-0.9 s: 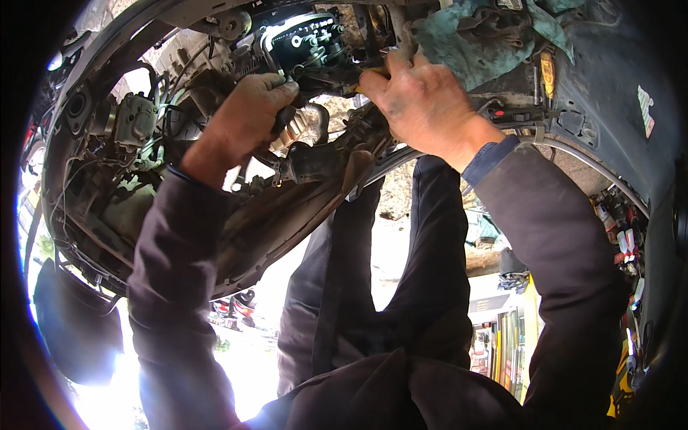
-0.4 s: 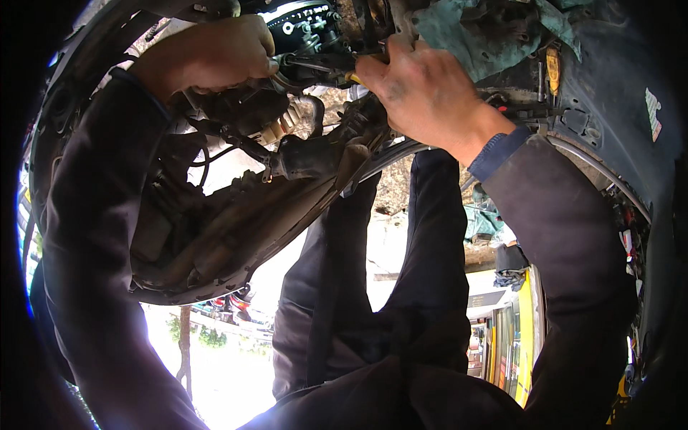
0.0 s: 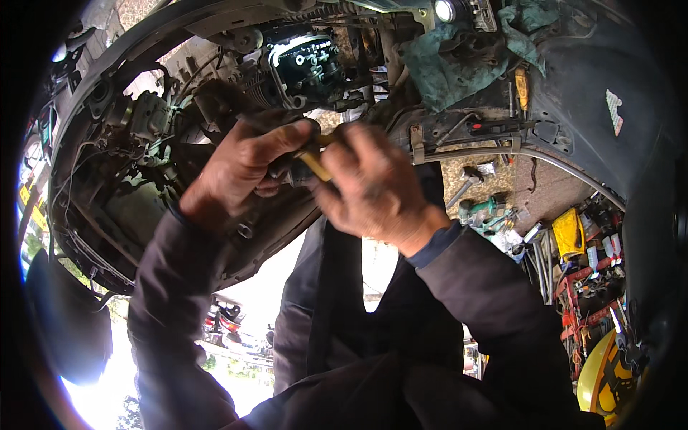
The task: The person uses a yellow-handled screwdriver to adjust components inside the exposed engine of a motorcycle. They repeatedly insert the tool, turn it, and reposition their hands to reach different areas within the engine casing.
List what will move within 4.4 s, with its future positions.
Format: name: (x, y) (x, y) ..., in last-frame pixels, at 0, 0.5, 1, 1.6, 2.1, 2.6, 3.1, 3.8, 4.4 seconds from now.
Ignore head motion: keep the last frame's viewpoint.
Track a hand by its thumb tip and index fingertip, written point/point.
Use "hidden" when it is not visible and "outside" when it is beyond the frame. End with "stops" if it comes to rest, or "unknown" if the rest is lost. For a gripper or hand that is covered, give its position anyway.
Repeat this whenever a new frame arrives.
yellow-handled needle-nose pliers: (307, 152) (271, 197) (272, 192) (314, 141) (353, 107) (351, 109) (340, 117) (339, 115) (288, 172)
metal ring wrench: (256, 190) (244, 180) (248, 173) (283, 179) (296, 144) (295, 146) (280, 141) (253, 136) (248, 161)
left hand: (298, 126)/(299, 146) (252, 173)/(257, 174) (258, 173)/(266, 173) (303, 114)/(310, 134) (305, 104)/(314, 116) (308, 104)/(313, 117) (301, 102)/(306, 113) (294, 127)/(291, 117) (271, 134)/(282, 152)
right hand: (323, 182)/(336, 151) (309, 94)/(306, 83) (307, 96)/(303, 81) (333, 177)/(342, 141) (371, 137)/(372, 119) (376, 139)/(371, 117) (357, 147)/(360, 138) (360, 131)/(362, 125) (311, 168)/(324, 136)

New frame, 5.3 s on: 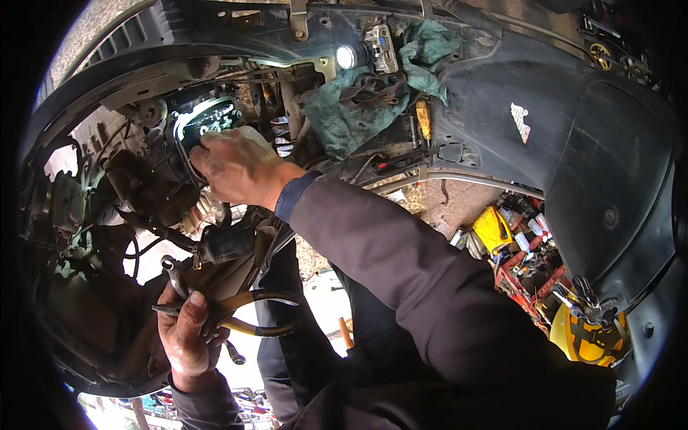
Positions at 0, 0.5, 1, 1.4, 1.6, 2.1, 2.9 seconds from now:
yellow-handled needle-nose pliers: (225, 312) (225, 312) (228, 310) (232, 312) (230, 311) (236, 277) (262, 179)
metal ring wrench: (201, 311) (204, 309) (205, 309) (205, 307) (205, 306) (211, 293) (208, 220)
left hand: (195, 294)/(203, 285) (200, 288)/(210, 275) (207, 288)/(212, 280) (214, 294)/(213, 295) (215, 294)/(215, 297) (210, 251)/(220, 254) (216, 175)/(226, 194)
right hand: (213, 176)/(209, 163) (214, 176)/(207, 161) (230, 146)/(234, 140) (256, 141)/(250, 126) (255, 136)/(252, 127) (263, 298)/(242, 241) (281, 210)/(283, 193)

